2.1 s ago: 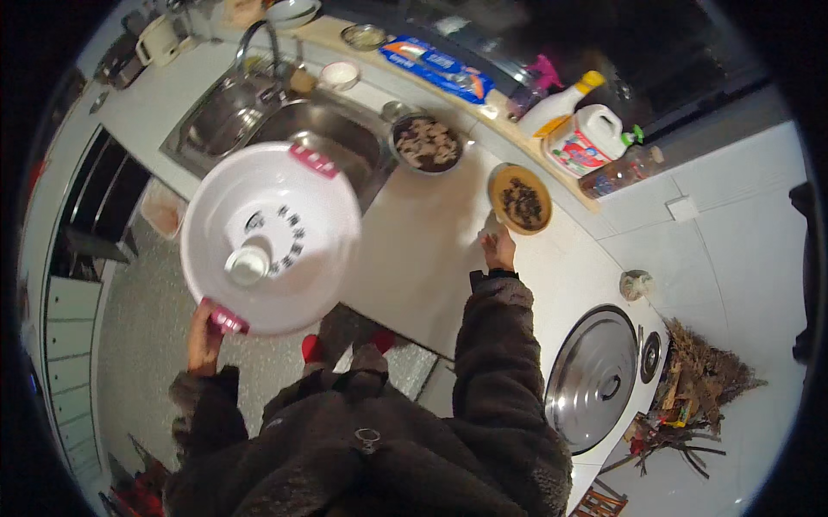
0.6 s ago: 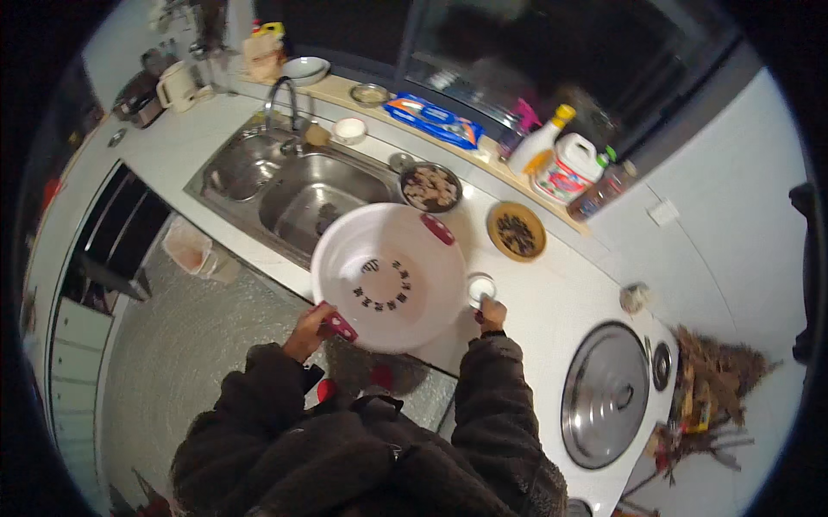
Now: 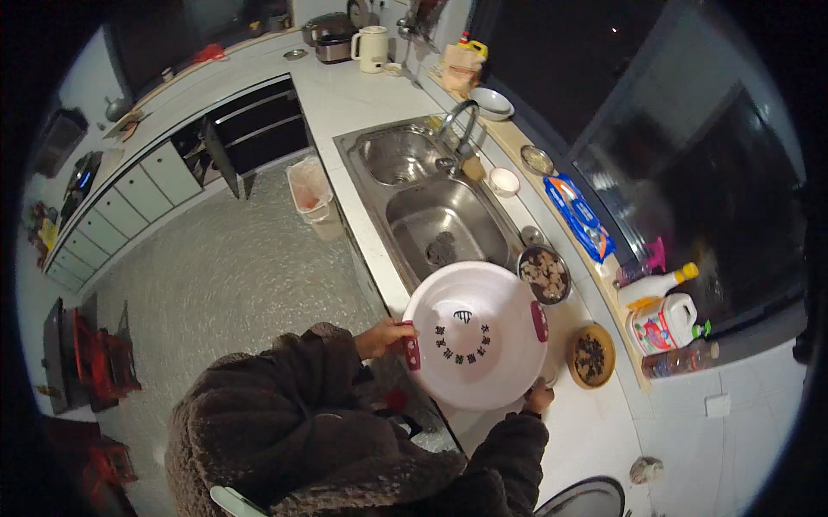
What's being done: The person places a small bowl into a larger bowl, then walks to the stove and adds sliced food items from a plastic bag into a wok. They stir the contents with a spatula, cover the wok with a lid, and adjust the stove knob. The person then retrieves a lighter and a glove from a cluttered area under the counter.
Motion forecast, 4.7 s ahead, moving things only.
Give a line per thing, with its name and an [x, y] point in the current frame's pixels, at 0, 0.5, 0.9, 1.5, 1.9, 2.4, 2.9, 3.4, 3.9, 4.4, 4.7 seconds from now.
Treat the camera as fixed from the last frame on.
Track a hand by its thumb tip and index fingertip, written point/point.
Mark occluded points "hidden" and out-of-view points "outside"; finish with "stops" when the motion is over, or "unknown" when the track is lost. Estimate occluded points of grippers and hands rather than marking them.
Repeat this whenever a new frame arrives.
large pale pink plastic basin: [475, 335] [472, 334] [482, 344] [494, 355] [488, 332] stops
small white bowl with blue pattern: [547, 386] [562, 387] [576, 388] [594, 336] [574, 297] [335, 276] [175, 285] [158, 255] [174, 209] [230, 158] [276, 142]
left hand: [417, 331]/[420, 334] [403, 331]/[406, 336] [418, 333]/[420, 340] [434, 339]/[436, 347] [399, 329]/[403, 334] [304, 274]/[328, 282] [169, 275]/[185, 271] [156, 250]/[164, 250] [173, 216]/[176, 216] [206, 160]/[209, 165] [268, 124]/[272, 127]
right hand: [542, 376]/[540, 379] [532, 376]/[531, 378] [569, 394]/[571, 387] [609, 351]/[594, 336] [580, 315]/[565, 306] [350, 274]/[341, 282] [181, 295]/[173, 269] [160, 251]/[160, 245] [174, 202]/[176, 198] [232, 155]/[238, 156] [278, 138]/[282, 142]

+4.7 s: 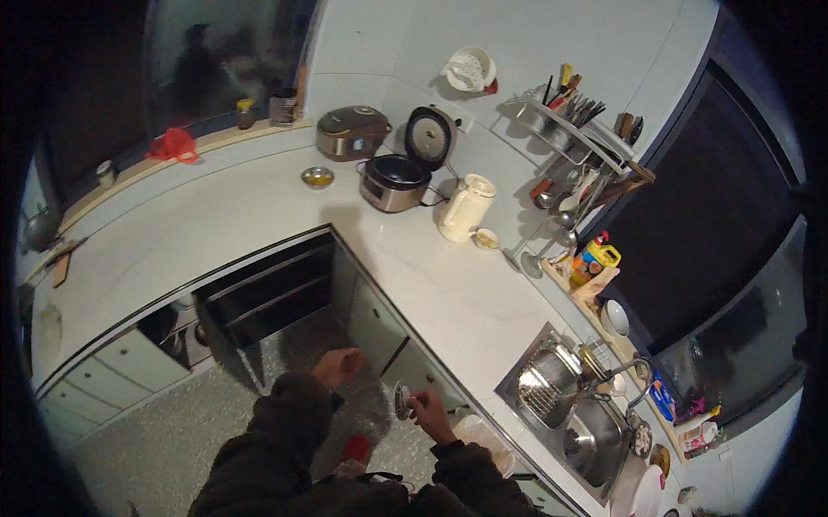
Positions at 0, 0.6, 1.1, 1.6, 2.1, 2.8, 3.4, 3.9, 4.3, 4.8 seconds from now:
small white bowl with blue pattern: [402, 401] [405, 408] [398, 419] [375, 408] [368, 365] hidden hidden hidden hidden hidden
pale green cabinet door: [375, 330] [375, 330] [368, 316] [344, 308] [339, 301] [334, 308] [347, 325] [370, 327] stops
left hand: [348, 349]/[357, 354] [389, 312]/[397, 321] [396, 312]/[402, 323] [327, 321]/[324, 316] [306, 304]/[308, 295] [299, 305]/[302, 295] [328, 338]/[329, 333] [368, 434]/[369, 434] outside outside
right hand: [410, 399]/[412, 400] [411, 407]/[414, 410] [404, 420]/[409, 421] [381, 409]/[385, 411] [372, 361]/[376, 366] [400, 325]/[405, 327] [346, 399]/[346, 395] outside outside unknown

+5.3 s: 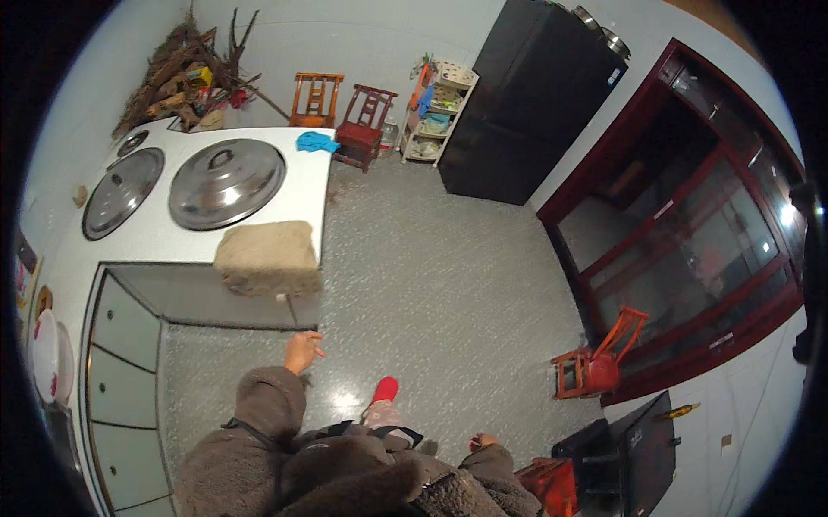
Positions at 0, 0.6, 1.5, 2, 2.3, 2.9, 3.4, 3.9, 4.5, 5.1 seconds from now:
left hand: [316, 349]/[318, 338] [325, 243]/[327, 244] [364, 161]/[363, 161] [365, 181]/[358, 178] [415, 283]/[413, 289] [496, 475]/[493, 483] outside unknown
right hand: [479, 432]/[477, 433] [479, 277]/[478, 280] [457, 175]/[457, 178] [406, 170]/[405, 171] [355, 210]/[355, 215] [338, 431]/[337, 429] outside unknown

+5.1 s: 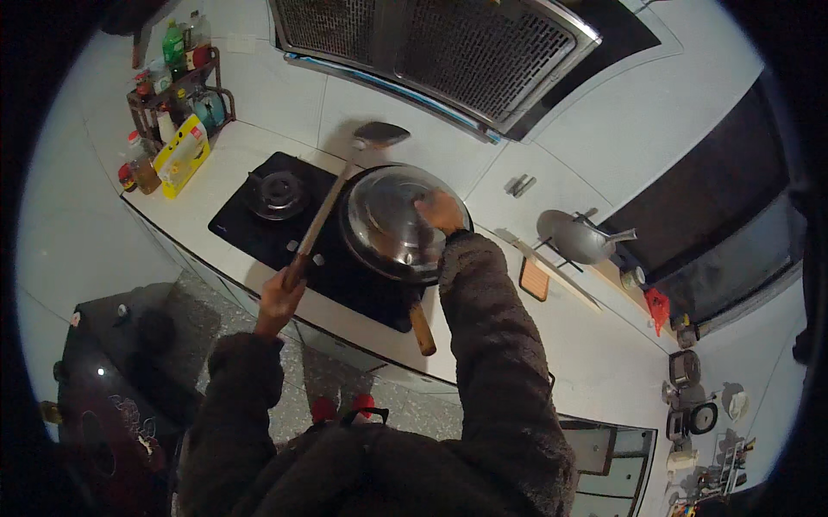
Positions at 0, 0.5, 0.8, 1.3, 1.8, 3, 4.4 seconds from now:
long metal spatula with wooden handle: [331, 200] [283, 200] [304, 205] [344, 211] [322, 216] [325, 218] [334, 221]
domed steel wok lid: [405, 220] [405, 216] [430, 200] [581, 179] [623, 188] [608, 212] [607, 211]
left hand: [303, 281]/[299, 272] [277, 306]/[274, 300] [287, 307]/[282, 307] [305, 311]/[299, 311] [297, 317]/[294, 308] [298, 310]/[293, 305] [299, 307]/[293, 309]
right hand: [417, 204]/[428, 197] [416, 200]/[424, 194] [463, 208]/[475, 206] [600, 224]/[605, 227] [628, 218]/[632, 224] [596, 249]/[607, 243] [495, 364]/[507, 358]

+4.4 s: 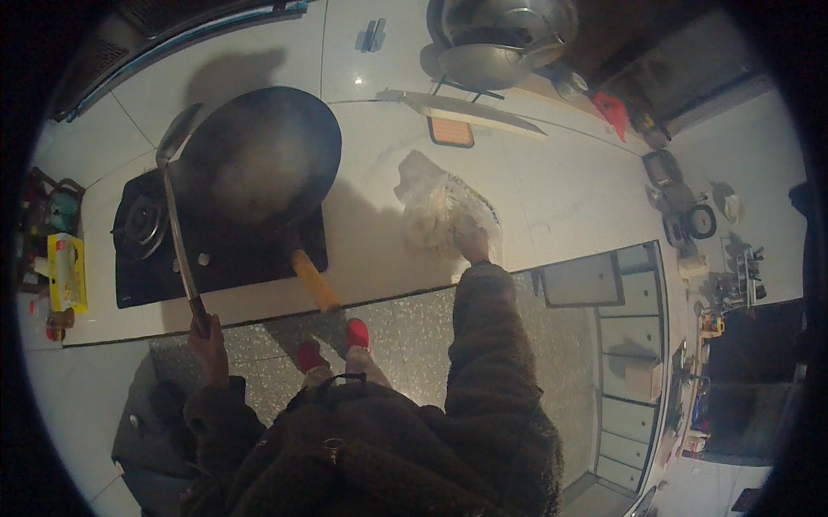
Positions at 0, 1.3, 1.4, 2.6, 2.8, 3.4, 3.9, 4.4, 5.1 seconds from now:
long metal spatula with wooden handle: [173, 220] [171, 217] [171, 220] [185, 227] [194, 227] [198, 265] [214, 225] [202, 226] [194, 221]
handful of pale dumplings: hidden [275, 193] [273, 191] [273, 191] [273, 191] [273, 191] [276, 160] [262, 168] [253, 175]
handful of pale dumplings: hidden hidden hidden hidden hidden hidden hidden [448, 233] [400, 195]
left hand: [212, 315]/[211, 318] [189, 311]/[189, 310] [188, 310]/[187, 309] [212, 318]/[210, 322] [208, 319]/[205, 322] [170, 344]/[162, 349] [187, 301]/[179, 306] [185, 315]/[183, 328] [184, 313]/[184, 326]
right hand: [450, 233]/[461, 220] [297, 173]/[297, 139] [306, 165]/[309, 128] [456, 231]/[468, 218] [450, 225]/[463, 221] [446, 220]/[459, 214] [449, 228]/[459, 222] [441, 235]/[452, 223] [411, 194]/[402, 183]

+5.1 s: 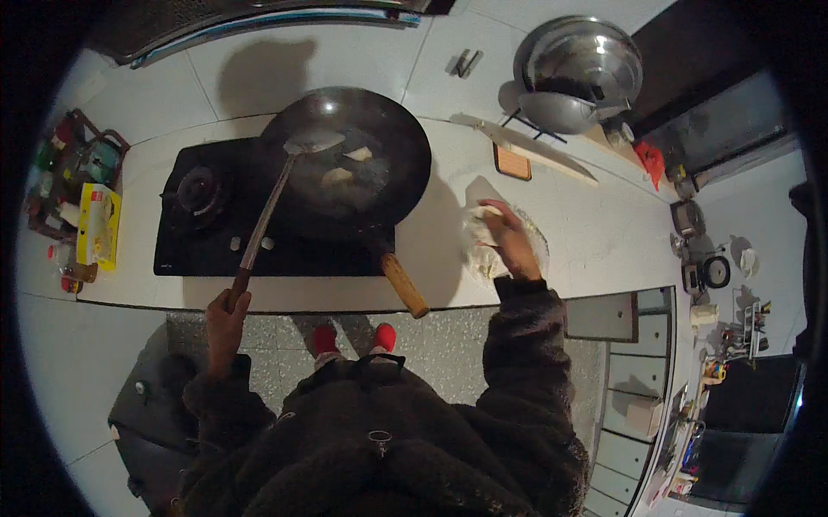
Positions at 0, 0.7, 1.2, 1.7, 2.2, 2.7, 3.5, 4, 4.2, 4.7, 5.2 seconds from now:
long metal spatula with wooden handle: [272, 204] [275, 211] [311, 197] [322, 207] [311, 209] [281, 220] [282, 220] [328, 207] [319, 213] [306, 223] [306, 225]
handful of pale dumplings: [483, 220] [359, 173] stops
handful of pale dumplings: hidden hidden hidden hidden [494, 262] [497, 216] [361, 189] stops
left hand: [246, 294]/[241, 307] [249, 300]/[243, 308] [275, 284]/[268, 290] [286, 294]/[276, 302] [277, 298]/[266, 307] [259, 302]/[251, 309] [258, 303]/[251, 309] [287, 300]/[277, 307] [281, 310]/[271, 318] [276, 313]/[266, 321] [274, 313]/[263, 322]
right hand: [490, 220]/[482, 208] [482, 217]/[477, 210] [505, 264]/[513, 259] [470, 265]/[503, 250] [482, 261]/[497, 258] [495, 222]/[502, 206] [520, 254]/[520, 250] [493, 254]/[508, 244] [488, 253]/[500, 242] [468, 248]/[487, 237] [485, 255]/[492, 237]

